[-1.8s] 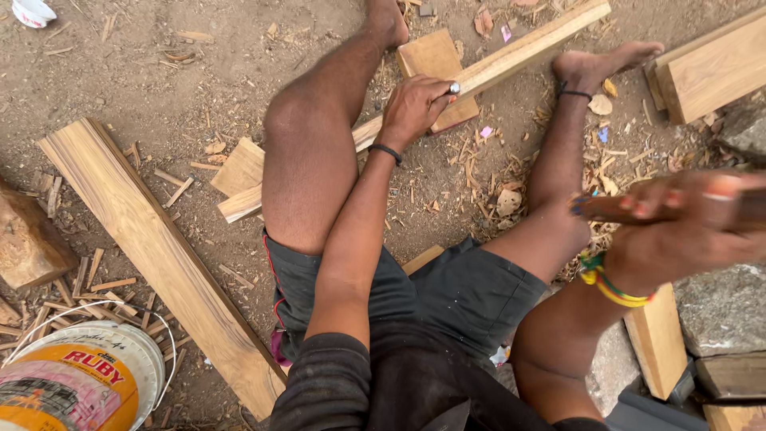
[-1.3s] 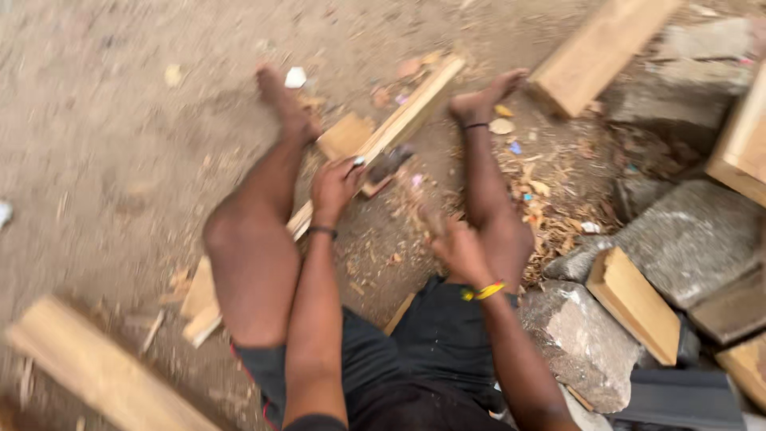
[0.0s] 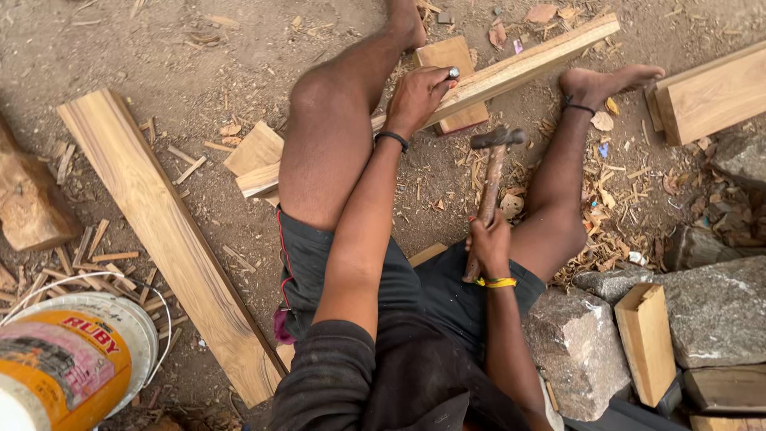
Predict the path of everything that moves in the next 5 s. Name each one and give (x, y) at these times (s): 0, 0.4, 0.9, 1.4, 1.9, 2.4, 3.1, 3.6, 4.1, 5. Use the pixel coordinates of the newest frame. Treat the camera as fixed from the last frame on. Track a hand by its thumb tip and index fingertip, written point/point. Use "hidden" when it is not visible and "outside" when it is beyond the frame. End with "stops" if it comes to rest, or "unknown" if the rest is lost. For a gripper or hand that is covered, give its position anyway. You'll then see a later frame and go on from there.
hammer with wooden handle: (492, 186) (622, 132) (592, 112) (537, 126) (642, 143) (566, 133) (508, 143) (665, 173) (589, 96) (439, 196)
metal chisel: (451, 75) (454, 76) (457, 78) (460, 77) (462, 84) (462, 86) (459, 100) (454, 80) (463, 82) (409, 84)
long narrow wooden plank: (461, 93) (461, 93) (461, 93) (461, 93) (461, 93) (461, 93) (461, 93) (461, 93) (461, 93) (442, 93)
left hand: (451, 83)/(453, 75) (453, 82)/(453, 77) (454, 85)/(456, 76) (458, 85)/(460, 76) (461, 92)/(462, 85) (461, 93)/(464, 87) (460, 106)/(465, 96) (454, 87)/(455, 80) (463, 90)/(463, 81) (409, 93)/(403, 87)
right hand: (474, 220)/(479, 215) (551, 182)/(565, 179) (540, 142)/(566, 132) (501, 181)/(512, 171) (585, 160)/(636, 142) (524, 182)/(541, 172) (498, 185)/(521, 171) (593, 180)/(615, 179) (538, 168)/(570, 161) (437, 214)/(430, 215)

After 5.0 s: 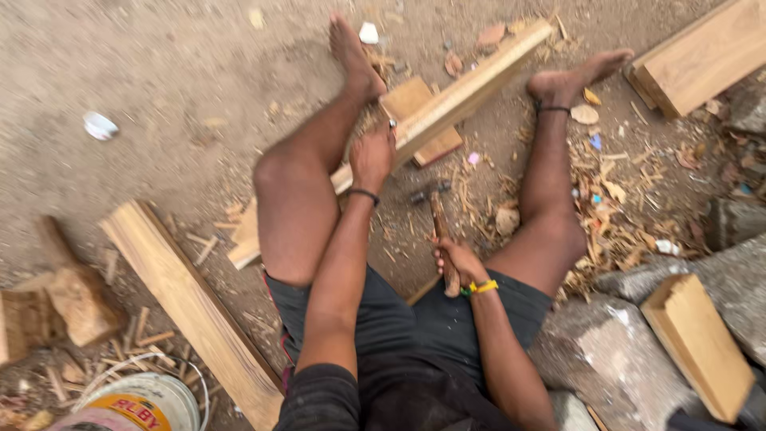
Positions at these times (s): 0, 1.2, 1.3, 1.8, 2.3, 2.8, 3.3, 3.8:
hammer with wooden handle: (439, 224) (431, 224) (431, 223) (433, 223) (434, 222) (454, 185) (452, 198) (542, 155)
metal chisel: (391, 125) (452, 111) (453, 109) (429, 96) (431, 108) (418, 103) (413, 92) (429, 102)
long narrow wooden plank: (413, 129) (469, 125) (472, 123) (441, 110) (448, 120) (431, 109) stops
left hand: (392, 132)/(387, 128) (467, 135)/(447, 117) (471, 130)/(448, 111) (428, 101)/(429, 91) (427, 112)/(428, 102) (420, 107)/(423, 98) (420, 101)/(421, 93) (431, 107)/(430, 98)
right hand: (439, 241)/(433, 243) (431, 243)/(427, 247) (430, 242)/(427, 246) (433, 238)/(430, 240) (432, 234)/(428, 236) (441, 205)/(443, 204) (443, 220)/(441, 222) (509, 224)/(533, 203)

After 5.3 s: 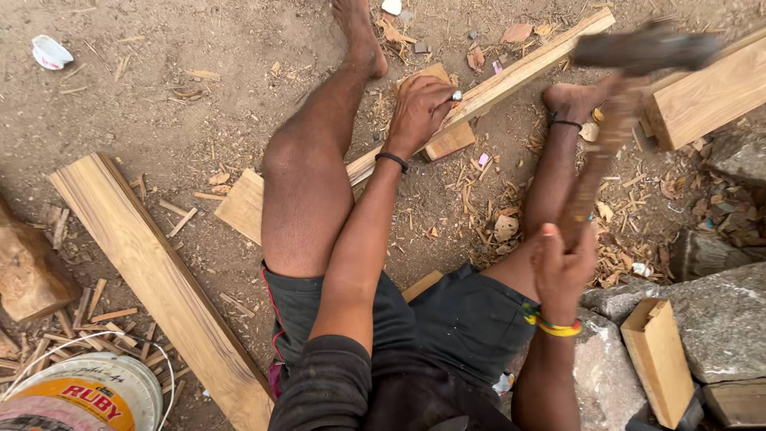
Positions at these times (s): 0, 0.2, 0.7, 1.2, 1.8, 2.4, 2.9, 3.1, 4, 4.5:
hammer with wooden handle: (607, 144) (707, 218) (498, 145) (725, 220) (498, 151) (719, 205) (528, 157) (684, 162) (568, 164) (730, 250)
left hand: (452, 104)/(455, 93) (452, 102)/(455, 93) (454, 109)/(451, 110) (455, 111)/(457, 106) (456, 108)/(455, 104) (444, 103)/(444, 97) (446, 100)/(451, 89) (449, 105)/(450, 95) (458, 109)/(458, 104) (459, 115)/(460, 108)
right hand: (551, 222)/(564, 219) (649, 232)/(647, 227) (507, 213)/(528, 210) (647, 230)/(652, 228) (499, 224)/(513, 216) (623, 214)/(628, 218) (518, 234)/(529, 233) (577, 244)/(588, 243) (529, 245)/(538, 245) (651, 240)/(655, 233)

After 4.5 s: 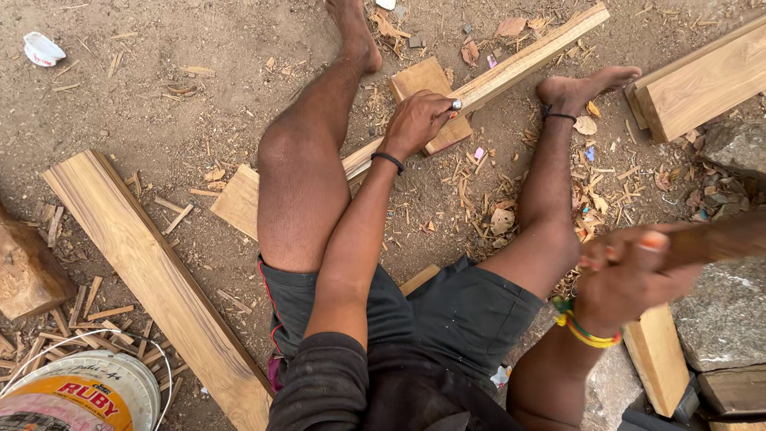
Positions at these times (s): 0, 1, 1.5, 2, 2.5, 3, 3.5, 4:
hammer with wooden handle: (718, 242) (707, 220) (511, 152) (730, 249) (517, 155) (729, 242) (528, 147) (700, 227)
metal chisel: (455, 105) (436, 94) (442, 94) (443, 97) (442, 98) (448, 103) (429, 93) (430, 100)
left hand: (454, 115)/(454, 108) (435, 102)/(436, 96) (438, 104)/(439, 95) (443, 106)/(444, 98) (442, 104)/(443, 99) (449, 111)/(446, 106) (432, 102)/(433, 95) (429, 106)/(430, 99)
right hand: (644, 234)/(646, 227) (643, 219)/(636, 218) (504, 225)/(515, 232) (671, 239)/(668, 226) (506, 230)/(522, 238) (678, 234)/(683, 220) (511, 223)/(519, 222) (651, 231)/(643, 227)

